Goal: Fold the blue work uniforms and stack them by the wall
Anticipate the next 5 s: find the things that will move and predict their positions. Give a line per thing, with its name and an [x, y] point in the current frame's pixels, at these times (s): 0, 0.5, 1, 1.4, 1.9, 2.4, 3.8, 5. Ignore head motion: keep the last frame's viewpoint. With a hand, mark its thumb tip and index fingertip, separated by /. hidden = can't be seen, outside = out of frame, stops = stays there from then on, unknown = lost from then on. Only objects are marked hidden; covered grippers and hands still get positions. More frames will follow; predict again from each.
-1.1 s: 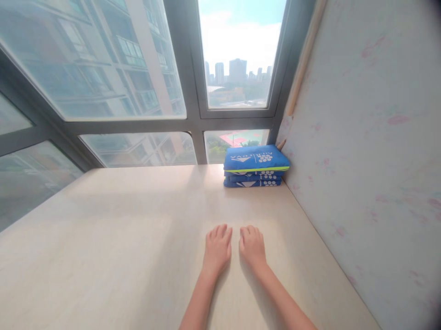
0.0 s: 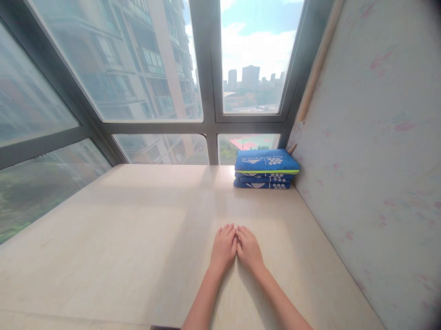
left hand: [234, 240]/[238, 229] [234, 240]/[238, 230] [234, 240]/[239, 231] [234, 240]/[238, 231] [234, 240]/[238, 231] [234, 241]/[239, 231] [237, 250]/[242, 238] [237, 253]/[243, 248]

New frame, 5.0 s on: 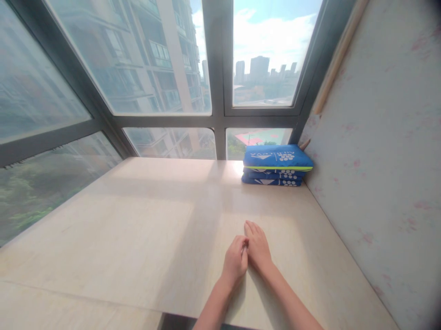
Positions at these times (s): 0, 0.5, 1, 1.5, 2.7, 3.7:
left hand: [245, 248]/[251, 244] [244, 248]/[250, 240] [243, 249]/[250, 241] [244, 248]/[250, 240] [245, 248]/[251, 238] [225, 225]/[224, 233]
right hand: [248, 238]/[243, 224] [249, 238]/[246, 223] [249, 238]/[247, 222] [249, 237]/[248, 222] [249, 237]/[247, 224] [271, 150]/[280, 144]

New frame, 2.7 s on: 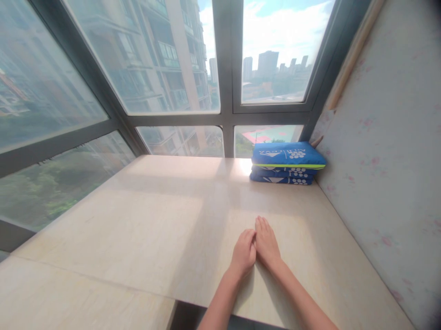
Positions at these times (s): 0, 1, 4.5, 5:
blue work jacket with yellow stripes: [287, 156] [284, 155] [163, 219] [177, 222]
left hand: [253, 244]/[260, 235] [234, 220]/[233, 229] [121, 169]/[108, 162] [161, 232]/[153, 234]
right hand: [257, 234]/[255, 221] [280, 147]/[290, 141] [227, 189]/[223, 190] [197, 268]/[199, 255]

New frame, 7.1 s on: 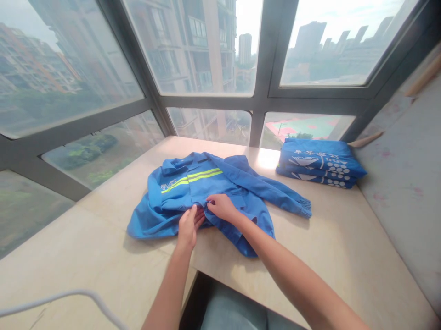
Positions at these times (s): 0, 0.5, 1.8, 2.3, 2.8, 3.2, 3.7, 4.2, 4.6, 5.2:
blue work jacket with yellow stripes: [201, 195] [202, 196] [203, 197] [203, 197] [203, 198] [204, 198] [203, 199] [204, 201] [207, 206] [208, 209]
left hand: [199, 206]/[200, 208] [205, 207]/[207, 211] [205, 205]/[205, 211] [218, 212]/[218, 212] [217, 215]/[218, 217] [214, 213]/[215, 217] [210, 214]/[210, 219] [209, 216]/[209, 220] [221, 236]/[226, 235] [216, 224]/[215, 223]
right hand: [210, 205]/[206, 205] [209, 205]/[208, 207] [224, 218]/[218, 215] [223, 203]/[221, 205] [221, 200]/[218, 202] [214, 203]/[211, 205] [214, 213]/[217, 215] [209, 212]/[212, 216] [236, 193]/[236, 194] [218, 219]/[218, 217]

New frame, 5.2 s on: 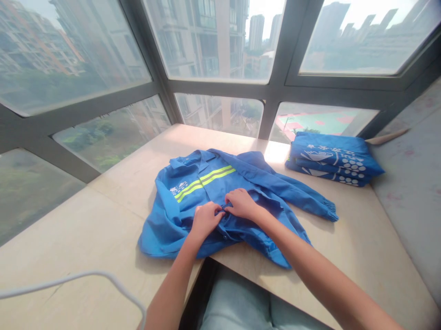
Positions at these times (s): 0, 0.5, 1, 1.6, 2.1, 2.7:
blue work jacket with yellow stripes: [216, 197] [219, 197] [220, 204] [220, 202] [220, 204] [222, 209]
left hand: [224, 212]/[223, 211] [220, 206]/[222, 213] [218, 223]/[226, 225] [221, 207]/[219, 203] [214, 200]/[220, 200] [205, 206]/[208, 205]
right hand: [226, 208]/[227, 205] [226, 203]/[223, 205] [243, 179]/[241, 179] [223, 200]/[223, 201] [221, 194]/[218, 194] [237, 183]/[232, 182]

